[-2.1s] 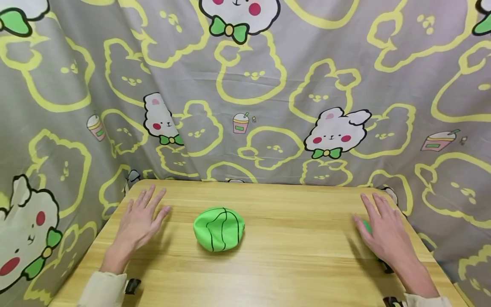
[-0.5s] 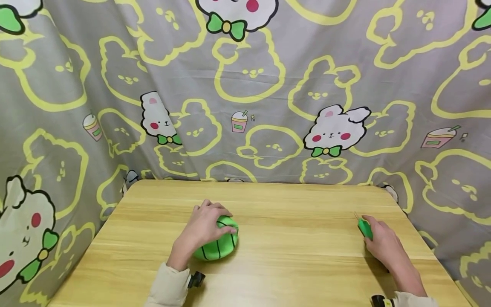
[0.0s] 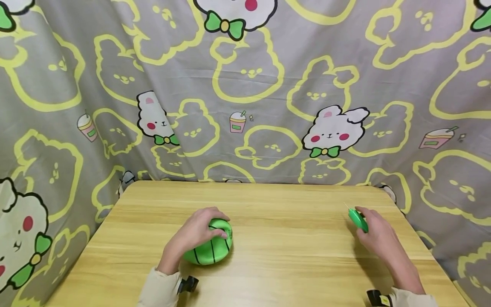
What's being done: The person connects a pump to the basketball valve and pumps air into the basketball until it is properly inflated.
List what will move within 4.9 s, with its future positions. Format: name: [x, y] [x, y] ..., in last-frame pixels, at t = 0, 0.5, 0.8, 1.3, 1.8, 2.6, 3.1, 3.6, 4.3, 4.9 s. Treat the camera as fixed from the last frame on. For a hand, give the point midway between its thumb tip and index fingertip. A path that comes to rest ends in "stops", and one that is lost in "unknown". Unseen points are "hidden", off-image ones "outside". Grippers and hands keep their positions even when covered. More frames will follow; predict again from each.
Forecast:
green mini basketball: [209, 241] [214, 235] [215, 239] [220, 242] [224, 247] [224, 245] [233, 250] [234, 248] [228, 254] [230, 253]
green hand pump with black plunger: [366, 229] [357, 219] [350, 215] [338, 216] [327, 219] [315, 222] [307, 227] [304, 227] [292, 232] [289, 230]
left hand: [229, 231] [228, 217] [233, 222] [238, 224] [242, 232] [244, 231] [247, 228] [242, 223] [246, 233] [246, 239]
right hand: [361, 220] [351, 209] [343, 205] [328, 207] [318, 211] [306, 218] [296, 223] [295, 223] [283, 235] [281, 233]

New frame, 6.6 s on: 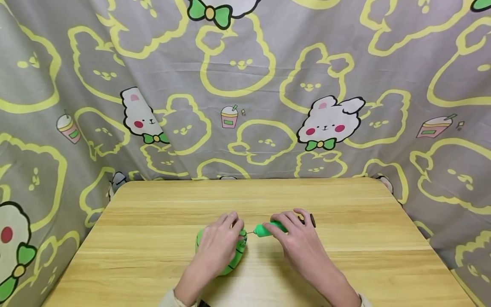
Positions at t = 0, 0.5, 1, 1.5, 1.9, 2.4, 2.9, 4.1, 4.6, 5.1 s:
green mini basketball: [222, 250] [222, 250] [223, 248] [223, 249] [222, 249] [221, 250] [222, 250] [222, 249] [221, 249] [204, 234]
green hand pump with black plunger: [275, 228] [275, 228] [274, 227] [272, 228] [273, 228] [271, 227] [266, 229] [267, 228] [266, 228] [253, 226]
left hand: [242, 236] [243, 239] [244, 239] [244, 238] [245, 237] [243, 236] [241, 237] [244, 237] [241, 235] [227, 227]
right hand: [277, 232] [274, 232] [273, 231] [268, 231] [267, 232] [265, 231] [260, 232] [258, 233] [265, 231] [263, 230]

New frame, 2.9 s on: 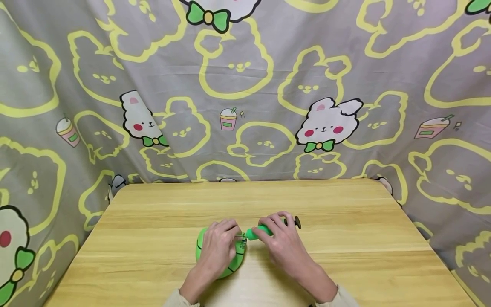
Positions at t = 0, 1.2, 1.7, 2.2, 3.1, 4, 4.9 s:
green mini basketball: [221, 252] [221, 251] [220, 251] [204, 236] [202, 231] [205, 231] [201, 230]
green hand pump with black plunger: [265, 230] [266, 230] [265, 230] [253, 228] [250, 229] [250, 232] [243, 228]
left hand: [241, 238] [243, 239] [241, 237] [227, 229] [249, 232] [270, 235] [265, 230]
right hand: [259, 234] [257, 234] [264, 233] [263, 232] [261, 236] [274, 241] [301, 240]

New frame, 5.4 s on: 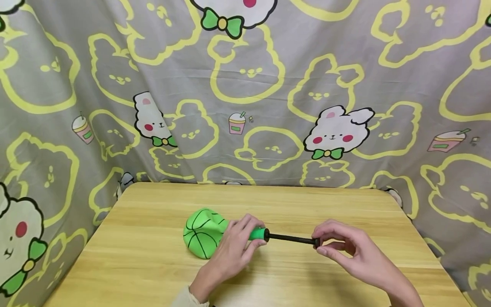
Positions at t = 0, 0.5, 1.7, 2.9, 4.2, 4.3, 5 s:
green mini basketball: [206, 234] [202, 233] [199, 237] stops
green hand pump with black plunger: [248, 232] [244, 231] [241, 233] [235, 229] [241, 235] [242, 235] [240, 231]
left hand: [267, 237] [264, 235] [261, 238] [255, 232] [262, 240] [262, 239] [259, 234]
right hand: [318, 247] [313, 240] [270, 240] [304, 240] [271, 241] [270, 241] [285, 238]

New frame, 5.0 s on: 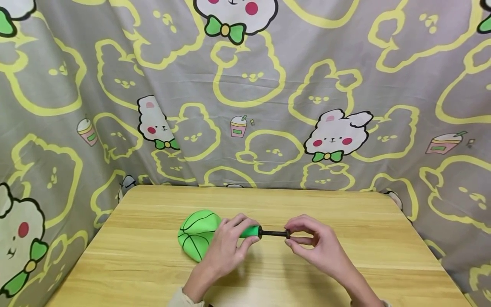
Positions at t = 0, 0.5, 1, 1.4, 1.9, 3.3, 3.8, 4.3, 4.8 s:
right hand: [287, 238] [305, 235] [305, 233] [292, 235] [275, 240] [304, 235] [305, 236] [289, 239] [275, 242]

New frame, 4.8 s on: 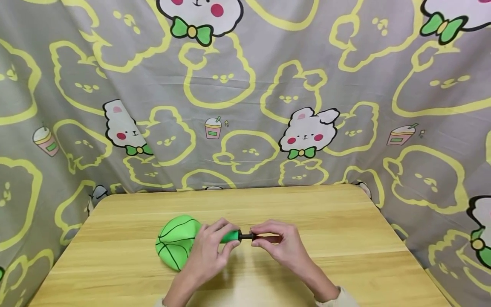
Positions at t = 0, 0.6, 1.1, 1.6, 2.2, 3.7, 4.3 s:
right hand: [252, 240] [251, 239] [268, 239] [283, 235] [272, 239] [264, 242] [281, 233]

